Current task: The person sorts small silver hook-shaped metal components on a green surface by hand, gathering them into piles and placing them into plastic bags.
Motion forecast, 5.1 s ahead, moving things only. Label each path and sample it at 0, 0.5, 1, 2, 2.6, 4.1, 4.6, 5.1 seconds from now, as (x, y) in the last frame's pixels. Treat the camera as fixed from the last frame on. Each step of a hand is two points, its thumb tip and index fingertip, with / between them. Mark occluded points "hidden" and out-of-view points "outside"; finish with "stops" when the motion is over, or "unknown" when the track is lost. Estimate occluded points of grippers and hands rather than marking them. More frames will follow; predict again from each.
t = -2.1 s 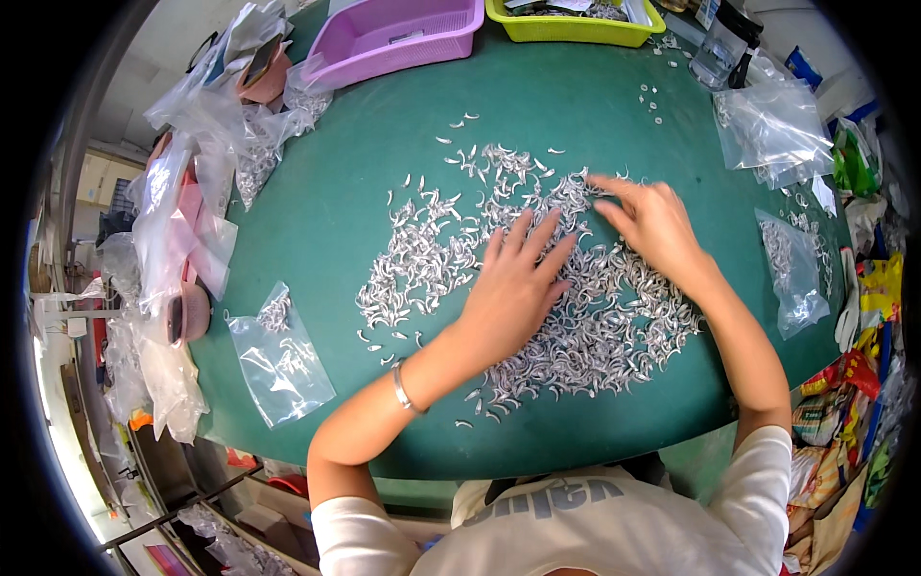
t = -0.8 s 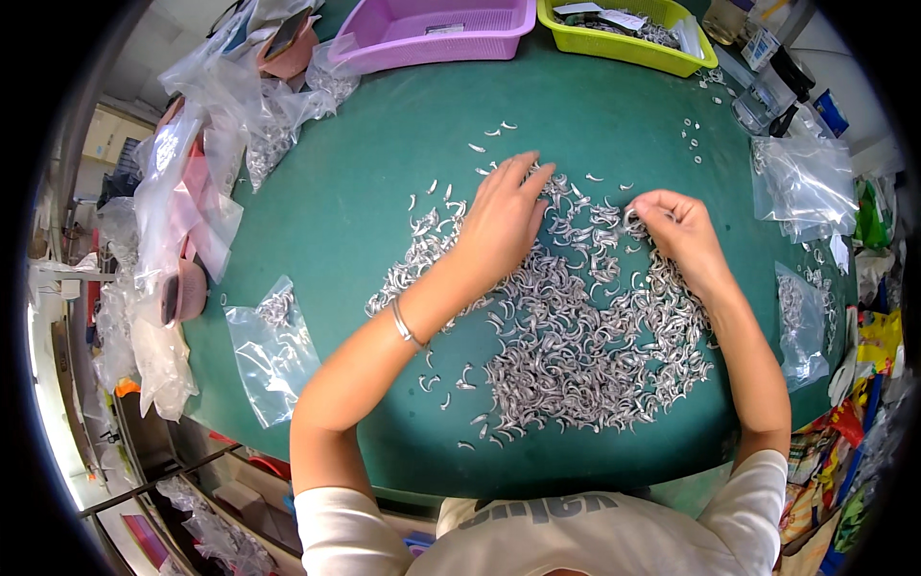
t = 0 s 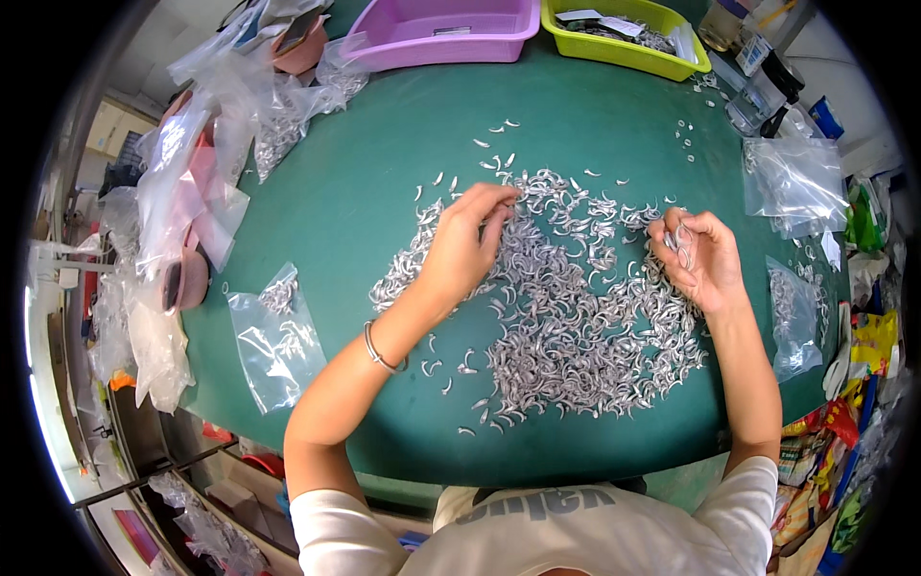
pile of small silver hooks: (561, 302) (541, 309) (544, 311) (534, 301) (526, 299) (547, 294) (549, 280) (545, 272)
handful of silver metal rings: (676, 243) hidden hidden hidden hidden (500, 459) (424, 434) (367, 442)
left hand: (504, 212)/(517, 194) (474, 330)/(474, 295) (451, 333)/(455, 309) (425, 335)/(420, 300) (511, 403)/(547, 400) (513, 426)/(538, 421) (426, 440)/(422, 402) (358, 414)/(364, 398)
right hand: (688, 212)/(684, 234) (636, 247)/(631, 236) (649, 250)/(648, 251) (633, 299)/(632, 270) (571, 376)/(553, 385) (540, 397)/(513, 367) (613, 314)/(608, 297) (541, 340)/(535, 327)

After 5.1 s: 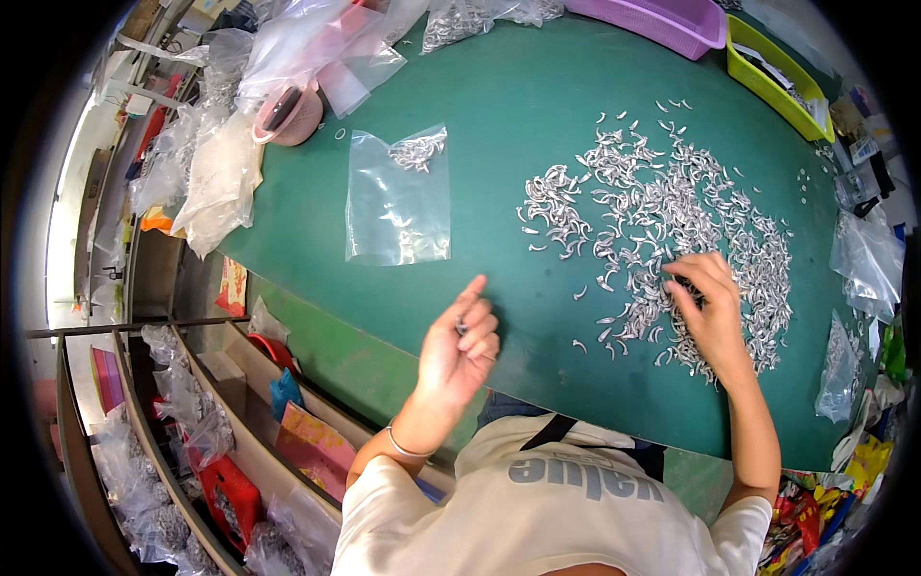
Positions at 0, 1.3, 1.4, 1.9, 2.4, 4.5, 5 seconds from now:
handful of silver metal rings: (462, 328) (498, 302) (557, 317) (655, 319) hidden (771, 349) (760, 364)
left hand: (468, 293)/(482, 279) (481, 283)/(505, 263) (542, 298)/(567, 278) (660, 359)/(683, 334) (520, 295)/(533, 286) (740, 359)/(767, 325) (720, 384)/(751, 365)
right hand: (672, 285)/(673, 270) (616, 337)/(618, 290) (642, 309)/(633, 268) (662, 296)/(645, 288) (897, 305)/(894, 296) (790, 339)/(762, 314) (787, 352)/(750, 320)

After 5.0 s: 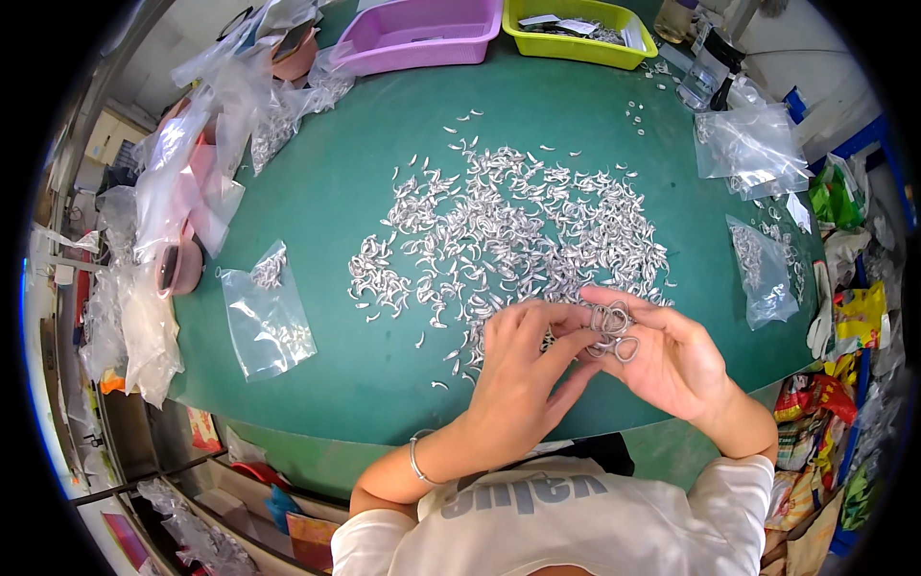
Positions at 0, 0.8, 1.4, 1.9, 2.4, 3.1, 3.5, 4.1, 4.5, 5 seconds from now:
handful of silver metal rings: (613, 331) (591, 355) (594, 359) (602, 359) (557, 376) (584, 363) (598, 367) (594, 370) (590, 375) (584, 380)
left hand: (579, 368)/(597, 338) (546, 337)/(564, 336) (526, 345)/(556, 351) (555, 361)/(569, 355) (556, 394)/(580, 359) (551, 398)/(567, 354) (558, 400)/(574, 369) (573, 398)/(575, 370) (564, 399)/(569, 379) (575, 401)/(572, 364)
right hand: (639, 304)/(583, 292) (620, 331)/(570, 320) (605, 359)/(576, 337) (586, 370)/(579, 354) (579, 381)/(576, 371) (619, 359)/(593, 317) (606, 388)/(582, 343) (596, 389)/(568, 341) stops

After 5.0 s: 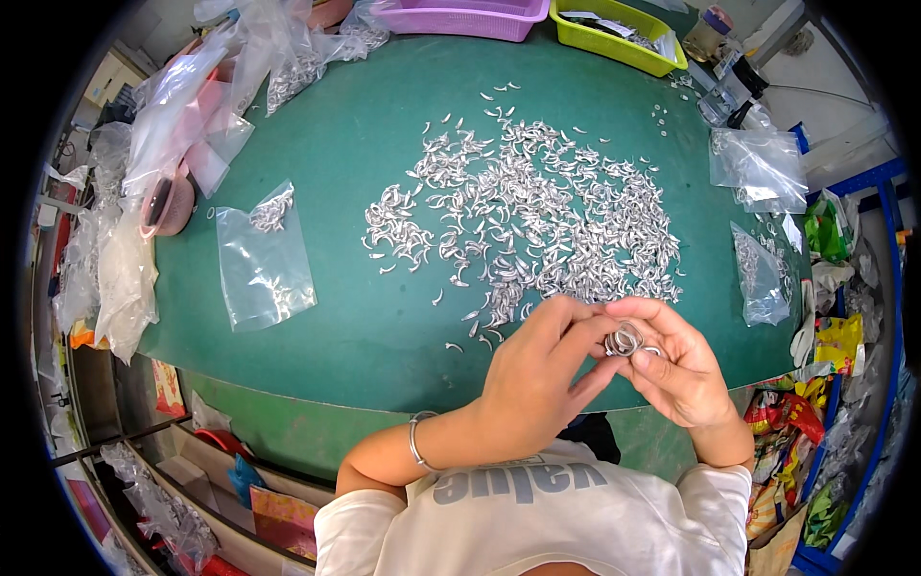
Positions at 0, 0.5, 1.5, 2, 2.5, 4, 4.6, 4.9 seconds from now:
handful of silver metal rings: (625, 341) (625, 326) (643, 328) (597, 325) (632, 300) (589, 323) stops
left hand: (609, 365)/(616, 323) (577, 331)/(583, 292) (536, 281)/(584, 305) (564, 297)/(612, 342) (552, 306)/(591, 305) (561, 280)/(622, 265) (564, 278)/(620, 256) (562, 280)/(617, 255)
right hand: (640, 354)/(607, 303) (653, 322)/(618, 280) (671, 309)/(635, 283) (629, 318)/(601, 296) (667, 267)/(622, 245) (673, 320)/(667, 279) (617, 341)/(620, 321) (621, 345)/(623, 327)

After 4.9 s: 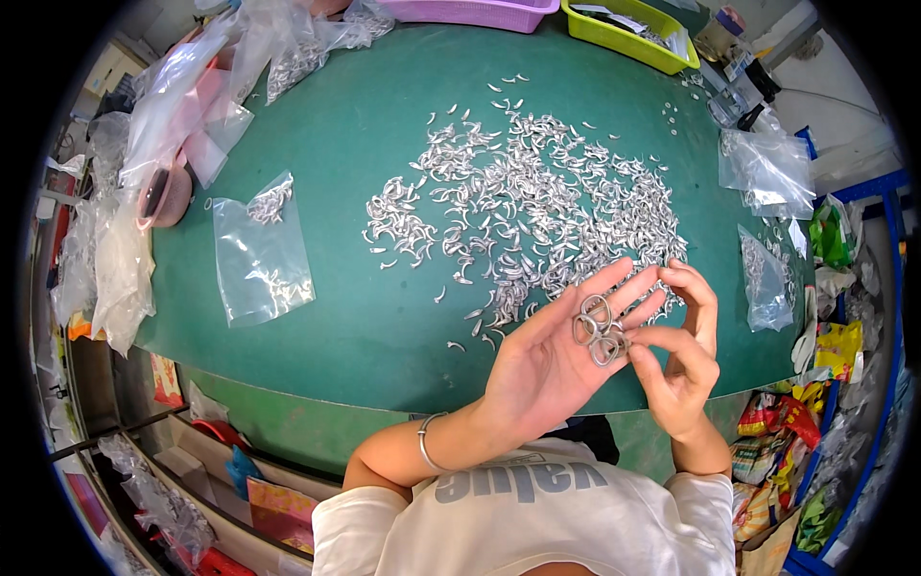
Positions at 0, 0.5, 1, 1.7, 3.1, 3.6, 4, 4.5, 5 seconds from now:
clear plastic bag of metal rings: (767, 170) (767, 170) (767, 170) (767, 170) (758, 169) (807, 162) (800, 253) (767, 327) (755, 361)
left hand: (572, 283)/(628, 258) (566, 282)/(628, 262) (554, 273)/(637, 270) (552, 274)/(627, 266) (570, 286)/(586, 275) (593, 294)/(611, 276) (713, 265)/(723, 206) (769, 329)/(769, 298) (728, 303)/(733, 297)
right hand: (628, 349)/(632, 332) (651, 325)/(651, 315) (622, 343)/(625, 306) (621, 342)/(636, 286) (791, 172)/(795, 175) (852, 163)/(854, 174) (860, 242)/(861, 252) (774, 354)/(787, 346) (739, 402)/(753, 405)

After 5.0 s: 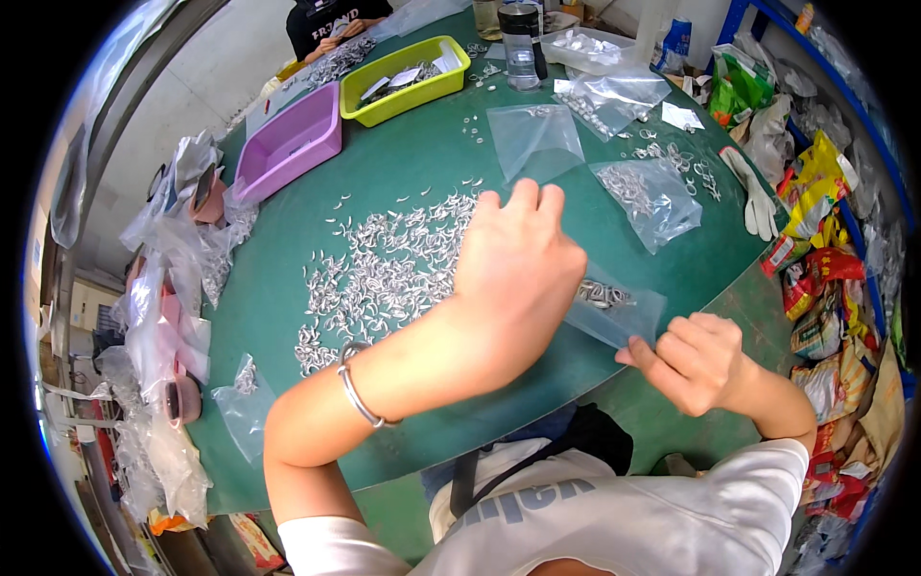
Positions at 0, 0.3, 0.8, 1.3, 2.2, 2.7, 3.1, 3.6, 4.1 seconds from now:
clear plastic bag of metal rings: (607, 302) (605, 310) (585, 308) (602, 290) (591, 280) stops
small bunch of silver metal rings: hidden hidden hidden (591, 317) (589, 315) (599, 318) (607, 320) (603, 322) (584, 342)
left hand: (533, 274)/(536, 265) (577, 341)/(578, 336) (583, 310)/(598, 301) (581, 326)/(612, 304) (595, 327)/(615, 299) (605, 315)/(622, 298) (609, 317)/(629, 301) (604, 314)/(627, 307) (598, 321)/(621, 315)
right hand: (634, 348)/(648, 344) (623, 364)/(640, 371) (614, 361)/(635, 371) (629, 334)/(645, 325) (620, 318)/(615, 294) (621, 323)/(615, 295) (625, 313)/(620, 294) (625, 312)/(621, 294) (630, 298)/(632, 294)

